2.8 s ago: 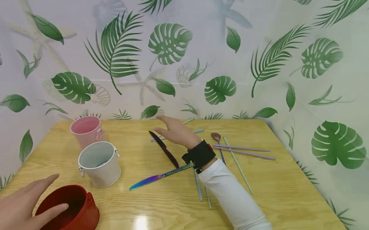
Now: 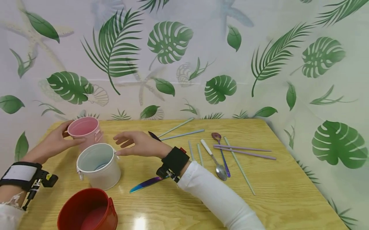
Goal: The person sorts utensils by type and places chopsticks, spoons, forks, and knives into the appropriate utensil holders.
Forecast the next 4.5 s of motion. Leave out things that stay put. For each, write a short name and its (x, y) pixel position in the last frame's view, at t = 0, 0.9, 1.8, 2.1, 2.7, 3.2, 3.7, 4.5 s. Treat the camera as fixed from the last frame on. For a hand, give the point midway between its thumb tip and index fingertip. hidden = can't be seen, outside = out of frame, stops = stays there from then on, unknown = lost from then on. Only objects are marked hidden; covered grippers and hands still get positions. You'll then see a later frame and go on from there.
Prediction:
pink bucket: (86, 132) (110, 133) (114, 134) stops
dark purple knife: (155, 137) (155, 137) (155, 137) (155, 137) (155, 137) (164, 150) (164, 150) (165, 145)
left hand: (96, 129) (118, 129) (121, 130) stops
right hand: (128, 144) (157, 146) (177, 140) (177, 141) (172, 143) (171, 148) (171, 146) (172, 144)

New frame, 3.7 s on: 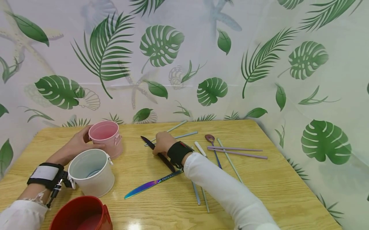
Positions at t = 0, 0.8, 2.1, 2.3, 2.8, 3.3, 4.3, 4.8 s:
dark purple knife: (158, 152) (159, 147) (140, 105) (134, 96) (119, 104) (110, 118) (110, 128) (106, 132)
right hand: (165, 149) (166, 146) (148, 108) (143, 100) (130, 107) (123, 120) (121, 130) (120, 134)

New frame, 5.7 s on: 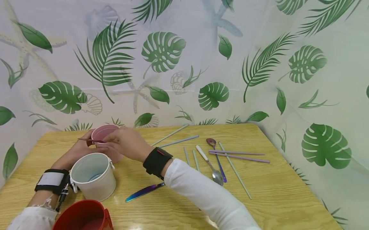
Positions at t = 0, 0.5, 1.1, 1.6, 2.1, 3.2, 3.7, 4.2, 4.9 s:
right hand: (118, 141) (126, 138) (140, 138) (158, 134) (168, 141) (167, 177) (168, 179) (170, 179) (171, 177)

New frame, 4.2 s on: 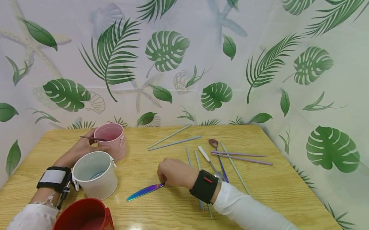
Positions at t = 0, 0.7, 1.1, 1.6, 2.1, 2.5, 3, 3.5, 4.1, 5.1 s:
iridescent rainbow knife: (161, 185) (161, 185) (161, 185) (160, 184) (159, 184) (160, 185) (153, 168) (143, 149) (130, 123) (121, 129)
right hand: (171, 179) (173, 177) (172, 175) (171, 176) (170, 178) (170, 178) (163, 164) unknown

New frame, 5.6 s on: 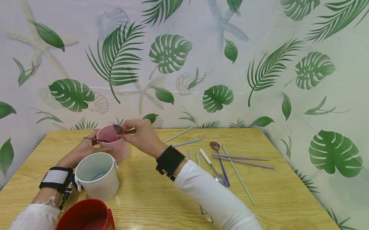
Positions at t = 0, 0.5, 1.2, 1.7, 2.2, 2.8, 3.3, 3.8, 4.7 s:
iridescent rainbow knife: (120, 131) (110, 138) (102, 140) (101, 138) stops
right hand: (131, 134) (124, 139) (119, 143) (115, 142) (123, 140) (138, 142) (153, 143) (179, 137) (234, 131)

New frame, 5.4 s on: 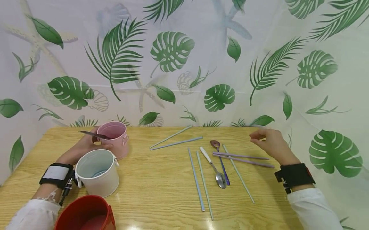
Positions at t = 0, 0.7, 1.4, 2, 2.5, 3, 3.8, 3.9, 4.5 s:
lavender chopstick: (241, 156) (241, 156) (240, 156) (240, 156) (240, 154) (237, 146) (199, 134) (195, 133) (171, 132)
right hand: (250, 136) (242, 150) (239, 152) (237, 152) (238, 151) (235, 144) (203, 134) (199, 133) (177, 134)

